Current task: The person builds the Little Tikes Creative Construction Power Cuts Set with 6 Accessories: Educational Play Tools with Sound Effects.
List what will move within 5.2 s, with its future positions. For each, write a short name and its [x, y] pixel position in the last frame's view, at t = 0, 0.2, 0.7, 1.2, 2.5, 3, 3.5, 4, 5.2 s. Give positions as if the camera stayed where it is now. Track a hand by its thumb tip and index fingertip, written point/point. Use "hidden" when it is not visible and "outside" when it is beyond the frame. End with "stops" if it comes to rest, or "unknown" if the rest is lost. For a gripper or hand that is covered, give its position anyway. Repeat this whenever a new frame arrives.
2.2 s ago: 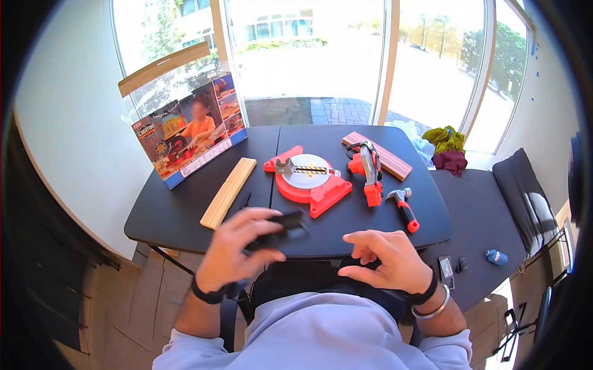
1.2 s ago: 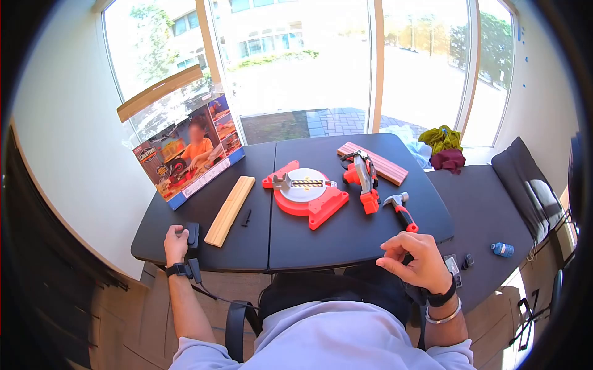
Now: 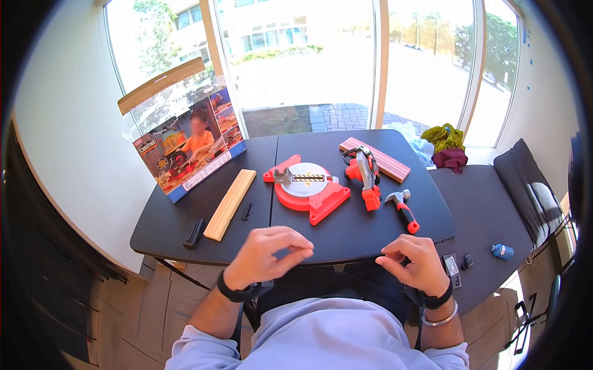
red toy saw base with gray turntable: [305, 186] [305, 186] [305, 186] [305, 186] [305, 194] [298, 201] [308, 208] [310, 204] [306, 195]
left hand: [307, 248]/[306, 241] [325, 267]/[325, 260] [308, 248]/[314, 236] [319, 239]/[323, 222] [313, 239]/[305, 217] [296, 234]/[286, 212] [309, 239]/[306, 219] [313, 238]/[310, 218] [295, 231]/[303, 210]
right hand: [377, 259]/[388, 251] [374, 261]/[385, 254] [374, 259]/[384, 253] [360, 281]/[372, 219] [318, 235]/[313, 214] [306, 245]/[301, 234] [359, 189]/[363, 171] [361, 190]/[373, 166] [361, 191]/[381, 171]

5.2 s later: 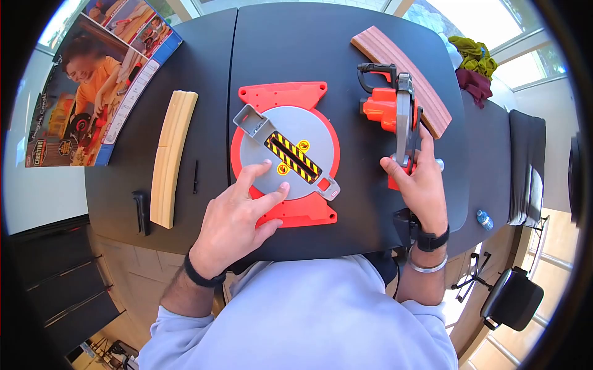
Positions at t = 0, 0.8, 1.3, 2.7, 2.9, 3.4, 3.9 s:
thin black plastic fence piece: hidden [387, 167] [382, 167] [279, 211] [310, 199] [374, 175] [355, 164]
left hand: [271, 222]/[282, 188] [254, 225]/[253, 203] [248, 237]/[243, 220] [266, 215]/[260, 209] [281, 227]/[276, 221] [196, 182]/[185, 173] [221, 192]/[209, 179]
right hand: [383, 158]/[419, 124] [393, 181]/[398, 161] [389, 170]/[385, 160] [315, 209]/[309, 157] [299, 238]/[289, 221] [375, 177]/[377, 167] [353, 173]/[360, 157]

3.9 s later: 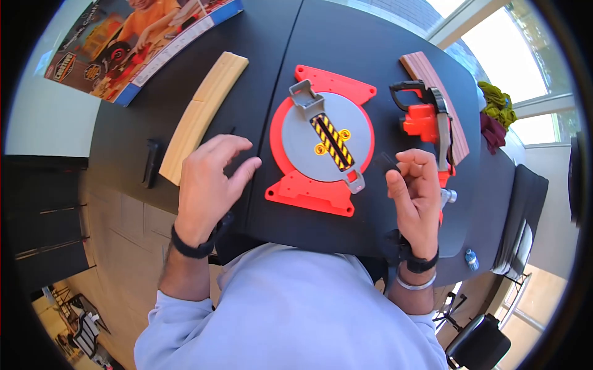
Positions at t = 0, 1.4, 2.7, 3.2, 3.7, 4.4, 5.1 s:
red toy saw base with gray turntable: [323, 139] [310, 155] [305, 162] stops
thin black plastic fence piece: [391, 163] [397, 148] [315, 123] [397, 147] [350, 154] stops
left hand: [253, 159]/[245, 142] [244, 178]/[257, 181] [263, 210]/[258, 122] [255, 211]/[265, 128] [272, 194]/[285, 132] unknown
right hand: [388, 170]/[397, 158] [391, 156]/[398, 149] [306, 147]/[315, 126] [397, 158]/[392, 144] [371, 152]/[368, 144] [365, 156]/[368, 151] [372, 159]/[369, 154]

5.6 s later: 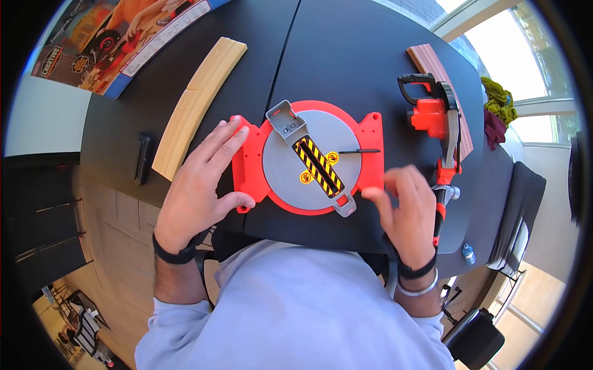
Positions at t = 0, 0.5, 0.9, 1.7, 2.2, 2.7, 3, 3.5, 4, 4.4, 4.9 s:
thin black plastic fence piece: [221, 136] [221, 136] [221, 136] [221, 136] [221, 136] [221, 136] [221, 136] [221, 136] [221, 132] [228, 129] [264, 152]
left hand: [247, 198]/[247, 126] [251, 198]/[250, 125] [251, 199]/[249, 128] [251, 199]/[250, 130] [288, 208]/[284, 146] [308, 203]/[280, 128] [302, 203]/[287, 132] [211, 130]/[208, 109] [212, 139]/[209, 119] [218, 134]/[216, 127] [245, 153]/[246, 145]
right hand: [362, 191]/[386, 179] [315, 215]/[358, 205] [317, 216]/[358, 207] [305, 215]/[342, 223] [376, 162]/[392, 159] [365, 185]/[382, 153] stops

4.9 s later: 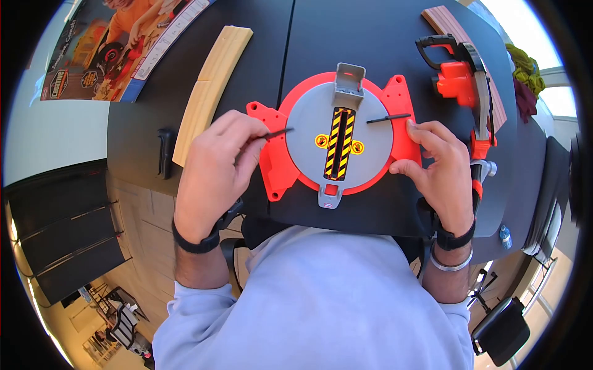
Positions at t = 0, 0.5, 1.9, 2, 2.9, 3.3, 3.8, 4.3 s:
thin black plastic fence piece: [276, 133] [294, 137] stops
left hand: [258, 136]/[257, 128] [271, 138]/[272, 132] [272, 136]/[271, 140] [271, 138]/[272, 141] [268, 132]/[270, 135] [277, 136]/[273, 141] [271, 134]/[270, 137] [268, 133]/[269, 132]
right hand: [394, 165]/[411, 126] [393, 166]/[409, 128] [393, 167]/[409, 127] [393, 167]/[409, 127] [338, 189]/[405, 123] [350, 183]/[403, 121] [363, 180]/[402, 125] [369, 180]/[403, 125]

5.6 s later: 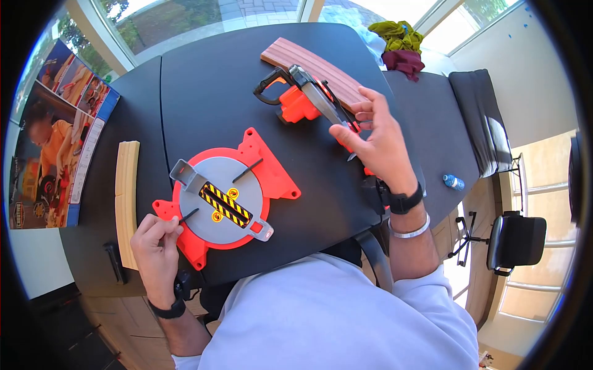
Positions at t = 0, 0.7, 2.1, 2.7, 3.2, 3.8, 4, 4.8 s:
thin black plastic fence piece: [188, 216] [190, 216] hidden hidden [144, 258] stops
toy circular saw head with black handle: [313, 101] [306, 98] [208, 144] [248, 199] [239, 198] [223, 173] [216, 167] [236, 146]
left hand: [176, 223]/[173, 219] [182, 227]/[174, 219] [182, 214]/[142, 184] [180, 206]/[150, 169] [169, 191]/[158, 167] [165, 176]/[162, 160] [165, 176]/[163, 162] [184, 182]/[175, 151]
right hand: [333, 127]/[361, 87] [328, 118]/[338, 95] [402, 161]/[303, 124] [271, 307]/[289, 172] [216, 322]/[296, 187] [180, 200]/[244, 167] [150, 188]/[186, 145] [184, 105]/[227, 91]

